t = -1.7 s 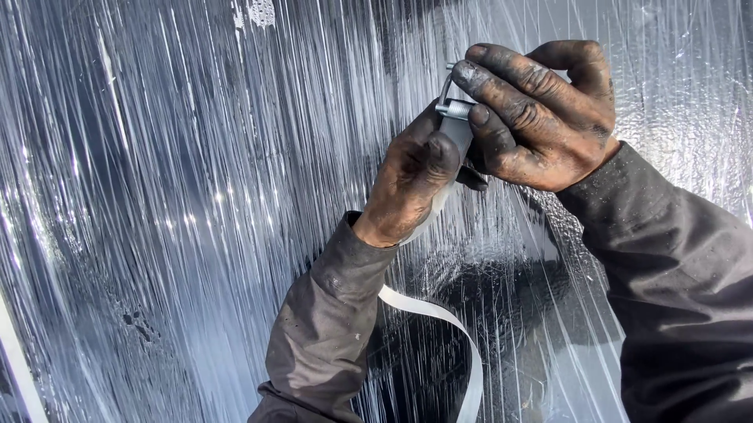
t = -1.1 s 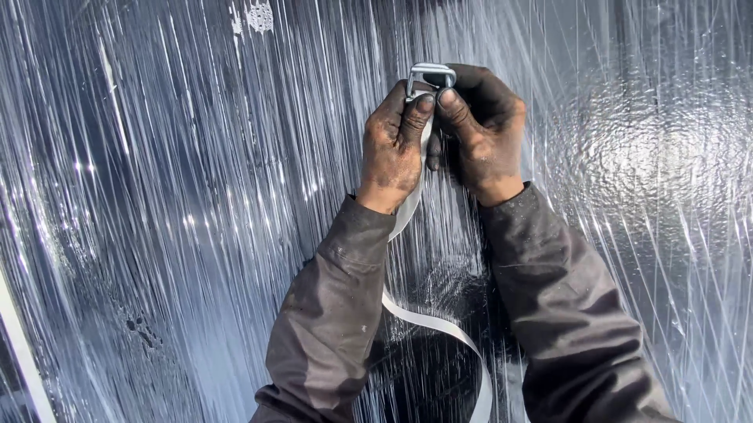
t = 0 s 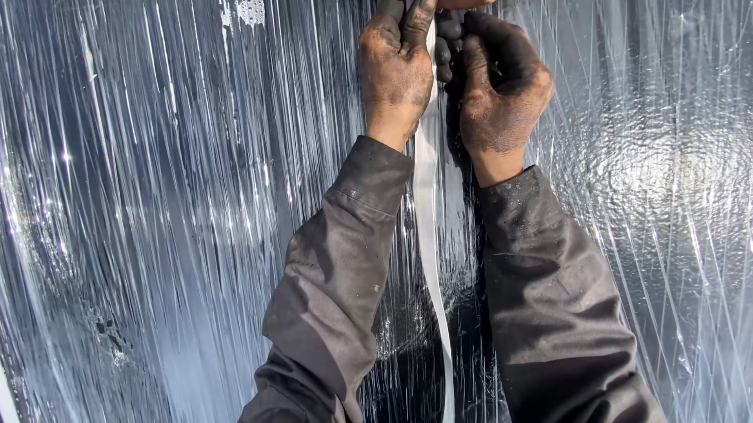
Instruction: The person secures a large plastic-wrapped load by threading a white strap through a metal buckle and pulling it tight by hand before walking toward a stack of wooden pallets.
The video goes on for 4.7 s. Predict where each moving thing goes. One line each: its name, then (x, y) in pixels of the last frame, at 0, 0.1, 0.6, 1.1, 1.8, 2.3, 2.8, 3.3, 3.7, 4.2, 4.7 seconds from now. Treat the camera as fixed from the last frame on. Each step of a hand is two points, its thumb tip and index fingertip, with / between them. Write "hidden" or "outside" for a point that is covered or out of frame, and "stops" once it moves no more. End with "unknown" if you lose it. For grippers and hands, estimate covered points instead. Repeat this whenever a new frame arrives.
left hand: (431, 4)/(433, 5) (432, 3)/(433, 13) (432, 1)/(442, 6) (444, 5)/(442, 9) (458, 11)/(449, 8) (452, 11)/(445, 8) (449, 7)/(442, 3) (436, 2)/outside (430, 1)/(442, 7) outside/(436, 6) (409, 3)/(423, 24)
right hand: (472, 40)/(475, 23) (473, 40)/(475, 23) (470, 40)/(470, 20) (469, 40)/(470, 20) (475, 39)/(477, 18) (474, 35)/(481, 13) (479, 35)/(493, 18) (528, 61)/(497, 91) (523, 62)/(495, 86) (500, 56)/(485, 64) (496, 55)/(485, 55)

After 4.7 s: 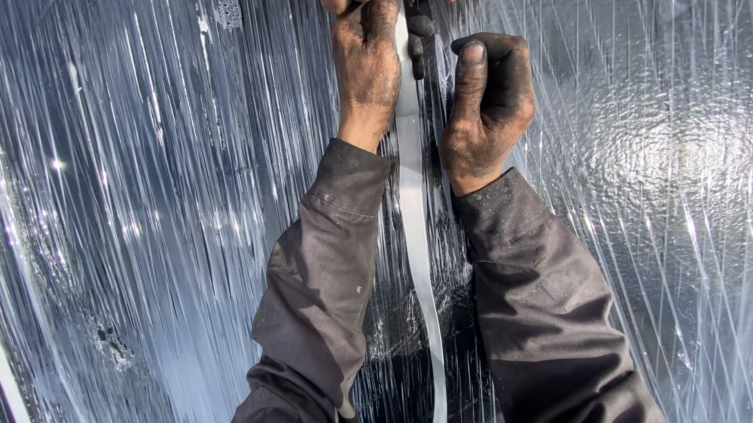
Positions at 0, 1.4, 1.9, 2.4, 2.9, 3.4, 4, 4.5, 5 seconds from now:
white strap: (412, 211) (397, 211) (393, 211) (390, 212) (388, 212) (390, 213) (404, 212) stops
left hand: outside/(405, 18) outside outside/(418, 2) outside/(431, 5) outside/(443, 8) outside/(426, 6) outside/(423, 8) outside/(441, 1) outside/(430, 16)
right hand: (474, 49)/(465, 48) (466, 48)/(460, 32) (462, 44)/(451, 51) (470, 43)/(460, 53) (477, 42)/(477, 41) (475, 46)/(476, 41) (481, 39)/(475, 38) (527, 22)/(516, 26) (509, 24)/(497, 22)

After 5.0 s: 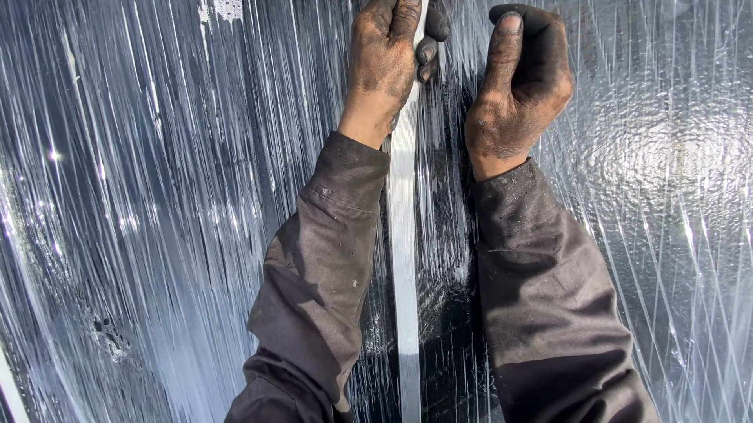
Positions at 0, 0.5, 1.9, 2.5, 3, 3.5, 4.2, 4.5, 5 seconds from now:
white strap: (402, 211) (408, 216) (413, 216) (424, 211) (415, 210) (454, 213) (457, 213) (457, 209) (442, 211)
left hand: outside/(434, 12) (419, 3)/(441, 21) (416, 3)/(441, 24) outside/(439, 14) outside/(434, 3) (429, 22)/(435, 15) (453, 25)/outside (457, 33)/outside (443, 29)/outside
right hand: (514, 21)/(502, 19) (506, 24)/(499, 19) (495, 23)/(488, 20) (500, 23)/(490, 18) (498, 22)/(489, 18) (496, 25)/(487, 19) (494, 21)/(487, 12) (494, 22)/(486, 9) (479, 22)/(474, 10)

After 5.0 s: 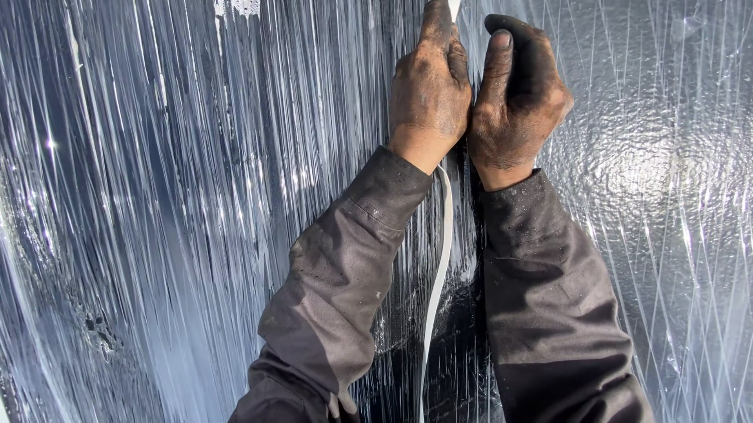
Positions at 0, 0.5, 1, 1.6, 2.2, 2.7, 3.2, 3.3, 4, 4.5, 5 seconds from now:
left hand: (458, 38)/outside (460, 37)/(444, 3) (445, 31)/(441, 17) (446, 29)/(439, 18) (448, 33)/(436, 16) (449, 33)/(440, 24) (446, 34)/(441, 24) (446, 34)/(442, 25) (452, 34)/(448, 30) stops
right hand: (500, 34)/(495, 22) (497, 36)/(492, 21) (487, 37)/(485, 25) (480, 41)/(478, 29) (484, 41)/(480, 27) (489, 40)/(482, 31) (490, 39)/(484, 29) (490, 39)/(484, 29) (490, 39)/(481, 29) (491, 40)/(484, 27) (497, 40)/(489, 21)

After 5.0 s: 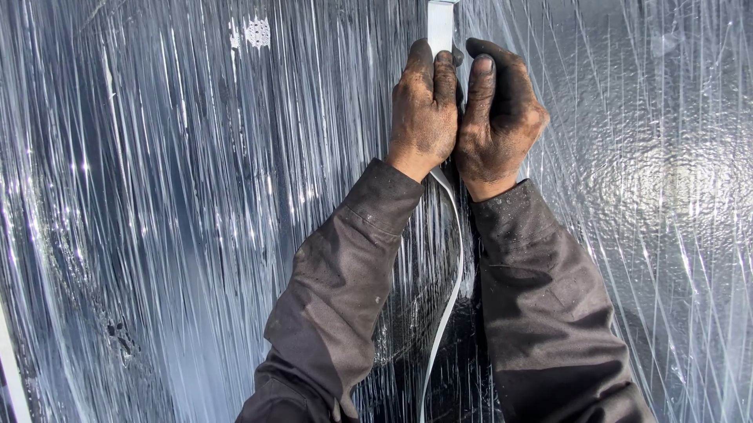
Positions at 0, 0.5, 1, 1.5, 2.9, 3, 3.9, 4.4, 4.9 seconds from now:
left hand: (447, 56)/(444, 55) (449, 57)/(447, 56) (452, 54)/(451, 54) (454, 54)/(454, 51) (452, 53)/(461, 58) (451, 53)/(460, 58) stops

